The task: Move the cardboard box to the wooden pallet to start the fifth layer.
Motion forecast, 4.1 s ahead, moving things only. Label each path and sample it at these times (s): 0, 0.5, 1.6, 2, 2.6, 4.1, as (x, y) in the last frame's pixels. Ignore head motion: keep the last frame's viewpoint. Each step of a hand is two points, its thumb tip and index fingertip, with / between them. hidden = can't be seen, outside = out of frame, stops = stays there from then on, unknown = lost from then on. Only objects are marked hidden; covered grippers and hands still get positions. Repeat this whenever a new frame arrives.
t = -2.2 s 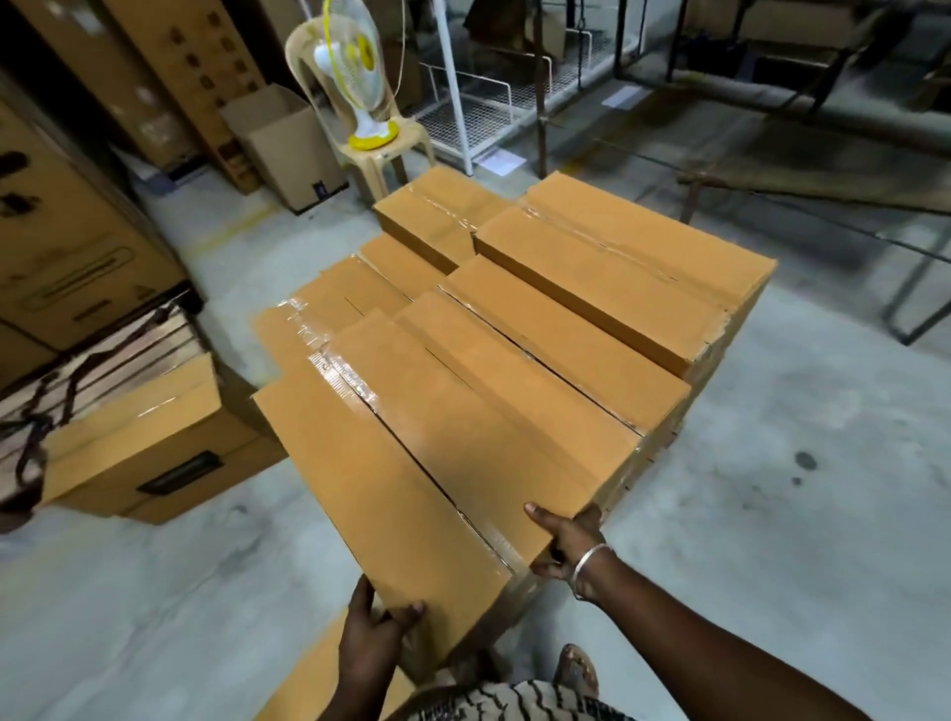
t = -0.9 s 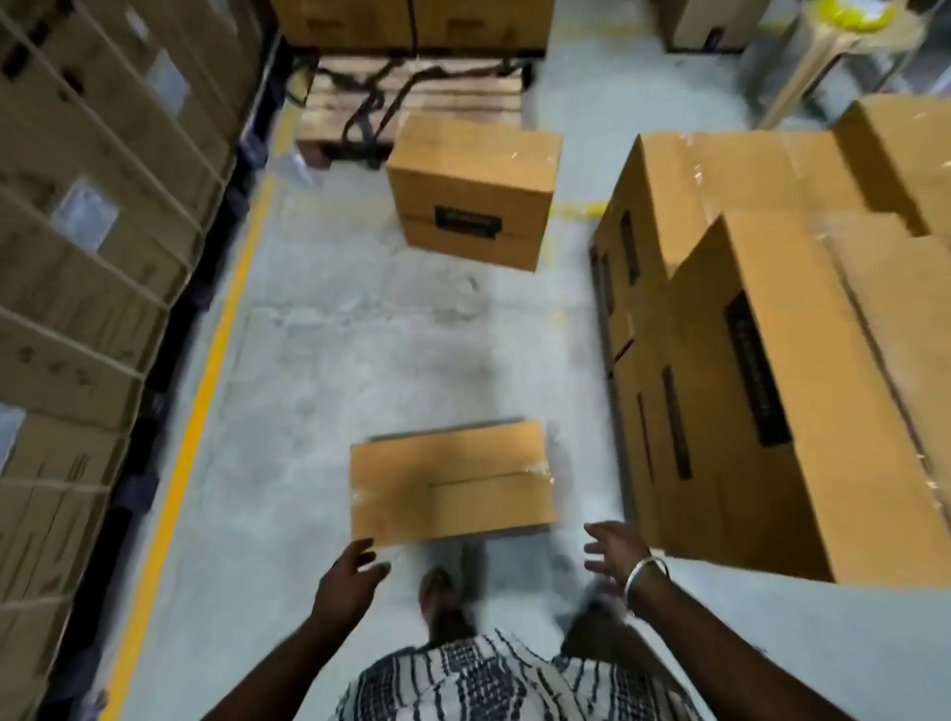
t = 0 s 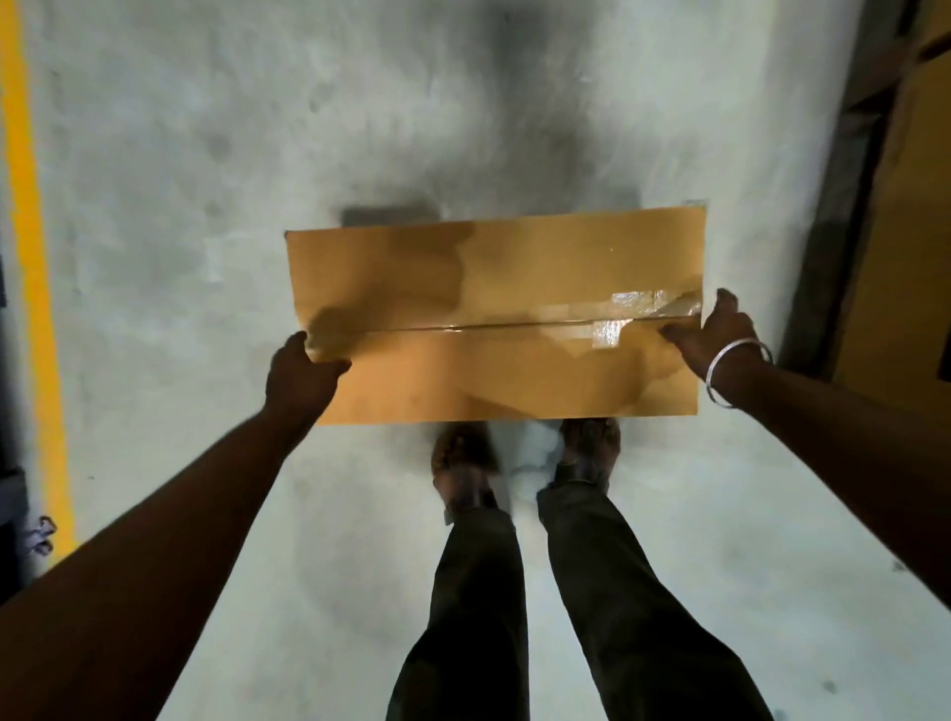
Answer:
left hand: (350, 362)/(314, 341) (329, 352)/(319, 340) unknown
right hand: (657, 329)/(712, 303) (638, 326)/(683, 325) unknown

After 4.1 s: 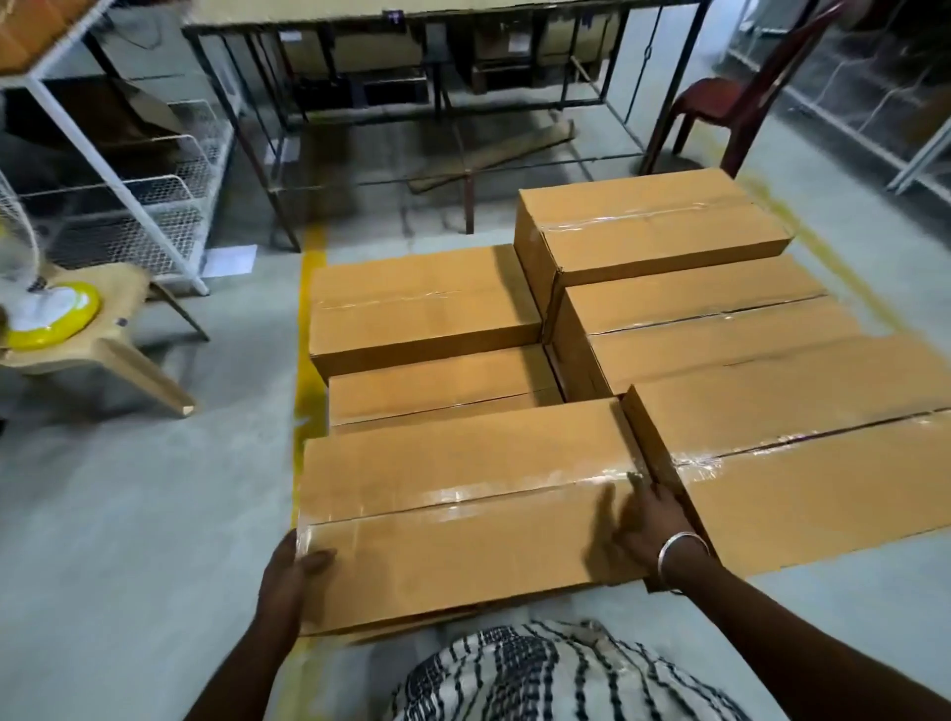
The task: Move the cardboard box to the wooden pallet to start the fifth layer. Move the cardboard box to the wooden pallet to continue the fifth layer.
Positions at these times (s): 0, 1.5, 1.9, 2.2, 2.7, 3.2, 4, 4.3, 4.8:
taped brown cardboard box: (473, 513) (464, 503) (468, 486) stops
left hand: (332, 560)/(318, 532) (339, 610)/(301, 610) outside outside outside outside outside outside outside
right hand: (613, 536)/(635, 473) (664, 549)/(687, 470) (651, 568)/(662, 484) (573, 662)/(528, 582) outside outside outside outside outside

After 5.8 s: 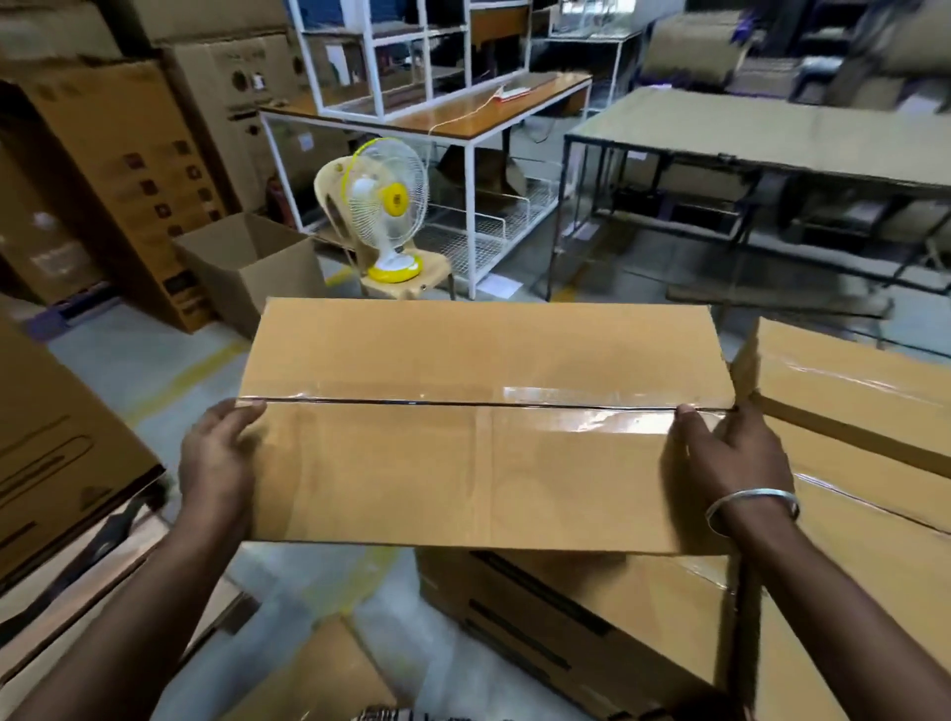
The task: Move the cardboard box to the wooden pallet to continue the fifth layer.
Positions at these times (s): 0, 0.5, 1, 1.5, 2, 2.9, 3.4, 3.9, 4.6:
taped brown cardboard box: (624, 602) (624, 602) (624, 602) (624, 602) (624, 602) (552, 526) (551, 518) stops
taped brown cardboard box: (487, 419) (541, 336) (603, 308) (597, 391) (598, 411) (599, 424) stops
left hand: (251, 403)/(265, 404) (391, 280)/(385, 289) (495, 261)/(493, 256) (504, 348)/(494, 341) (506, 392)/(490, 373) (472, 432)/(460, 428) (382, 586)/(368, 596) outside outside
right hand: (689, 405)/(712, 426) (707, 354)/(749, 350) (734, 329)/(778, 329) (710, 408)/(739, 408) (657, 480)/(679, 475) (624, 604)/(648, 545) (622, 598)/(648, 548) (454, 669)/(466, 620) outside

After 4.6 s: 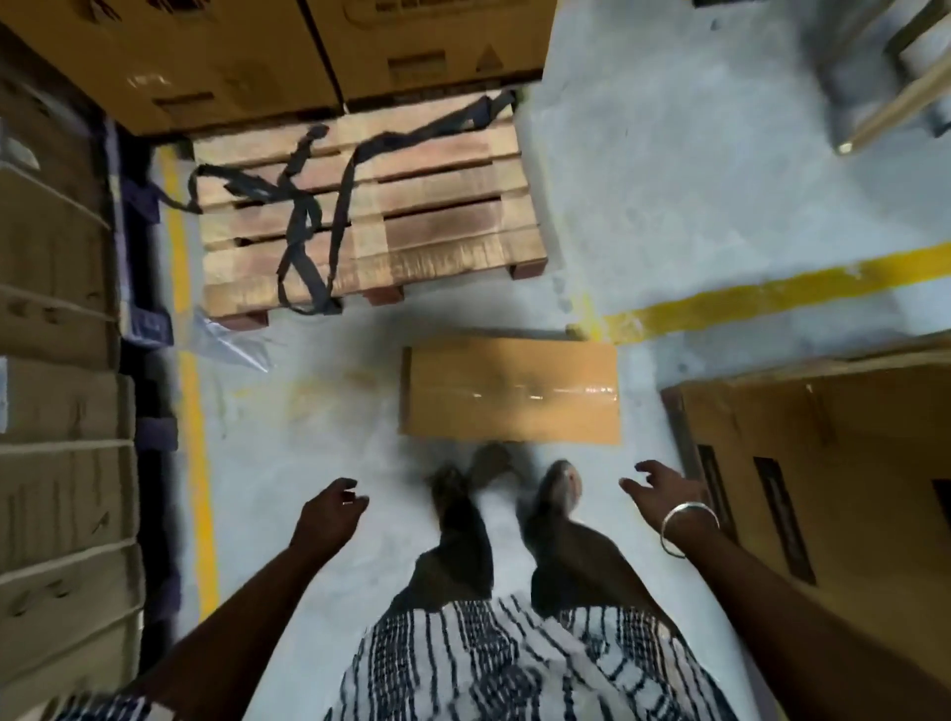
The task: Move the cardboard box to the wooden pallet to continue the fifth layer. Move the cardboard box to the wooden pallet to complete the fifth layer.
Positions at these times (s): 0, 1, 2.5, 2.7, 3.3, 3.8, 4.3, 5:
taped brown cardboard box: (513, 391) (509, 397) (687, 172) (832, 114) outside outside outside outside
left hand: (367, 507)/(359, 496) (474, 433)/(483, 440) (644, 123)/(586, 72) outside outside outside outside outside
right hand: (621, 486)/(635, 478) (518, 368)/(533, 344) (804, 241)/(920, 156) outside outside outside outside outside

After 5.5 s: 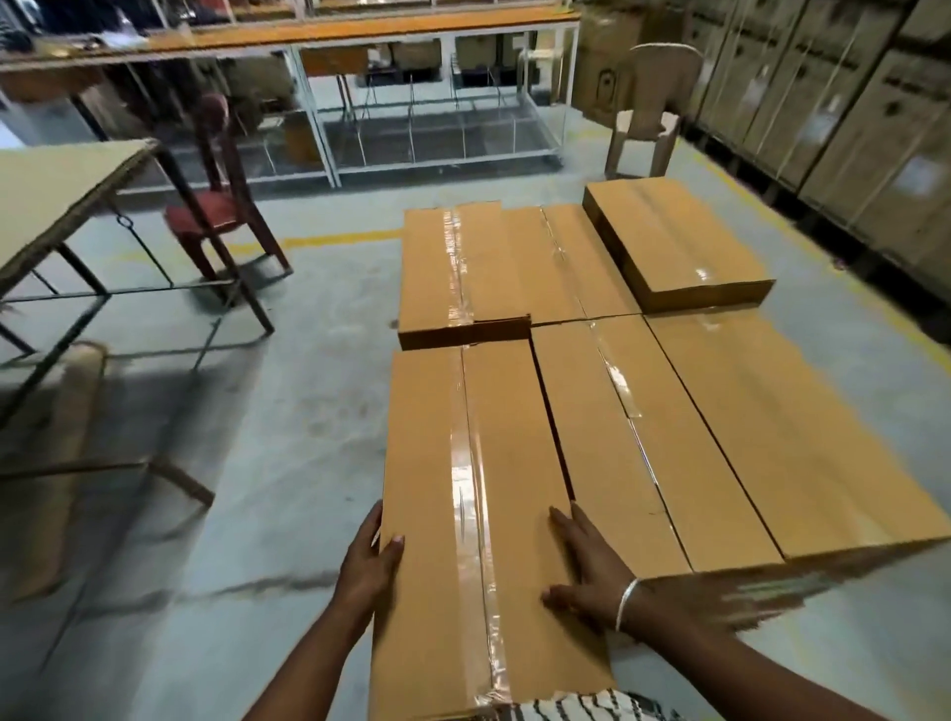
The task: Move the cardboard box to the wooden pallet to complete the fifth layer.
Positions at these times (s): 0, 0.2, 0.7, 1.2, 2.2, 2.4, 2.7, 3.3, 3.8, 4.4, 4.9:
taped brown cardboard box: (478, 520) (475, 517) (479, 495) (491, 488) (487, 457) (488, 442) (456, 439) (470, 408) stops
left hand: (398, 539)/(384, 506) (441, 628)/(401, 583) (457, 635)/(415, 563) (444, 561)/(445, 543) (453, 582)/(400, 508) (483, 571)/(446, 502) (568, 552)/(544, 491) (790, 583)/(797, 505) (782, 577)/(804, 531) (774, 573)/(806, 540) (774, 574)/(800, 537)
right hand: (539, 596)/(554, 507) (539, 611)/(555, 513) (555, 619)/(553, 521) (563, 641)/(549, 525) (550, 603)/(558, 511) (570, 585)/(581, 530) (691, 586)/(703, 570) (755, 584)/(740, 591) (776, 584)/(736, 586) (758, 591)/(690, 580) (770, 596)/(722, 591)

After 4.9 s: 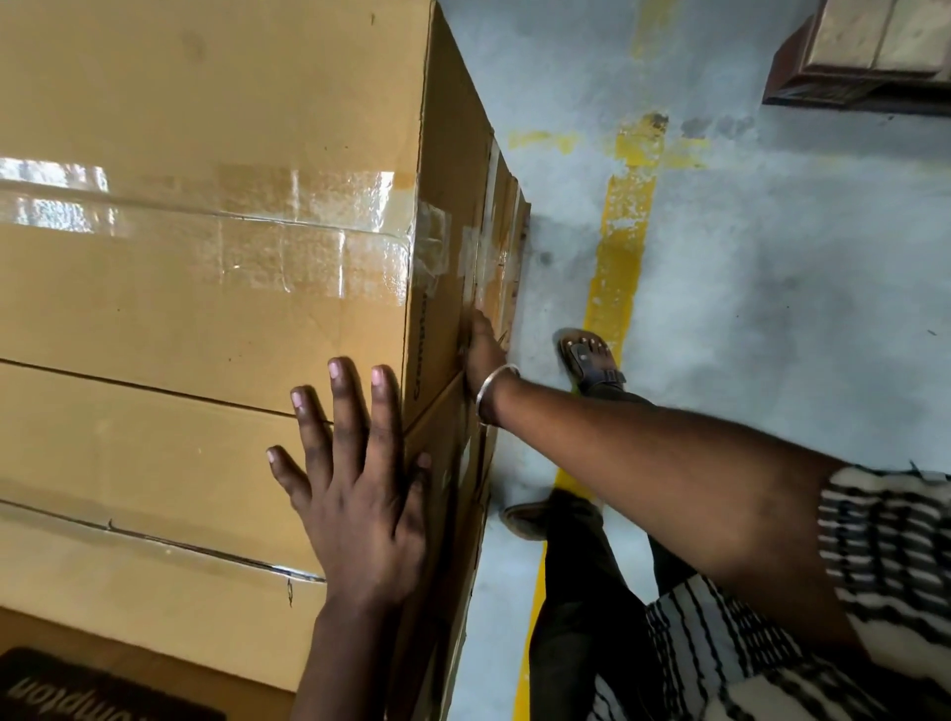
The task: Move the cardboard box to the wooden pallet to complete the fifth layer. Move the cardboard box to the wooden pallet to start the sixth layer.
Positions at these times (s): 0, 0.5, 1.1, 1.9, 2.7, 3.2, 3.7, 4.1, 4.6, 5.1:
taped brown cardboard box: (97, 684) (97, 684) (97, 684) (97, 684) (97, 684) (97, 684) (97, 684) (97, 684) (215, 636) (204, 626)
left hand: (418, 452)/(364, 368) (421, 444)/(362, 360) (421, 448)/(362, 364) (415, 450)/(353, 371) (416, 520)/(357, 447) (416, 543)/(357, 484) outside outside outside outside
right hand: (480, 298)/(466, 320) (490, 306)/(473, 322) (492, 258)/(483, 293) (488, 359)/(478, 384) (465, 435)/(429, 438) (461, 468)/(437, 466) (450, 584)/(454, 560) (463, 562)/(440, 543) outside outside

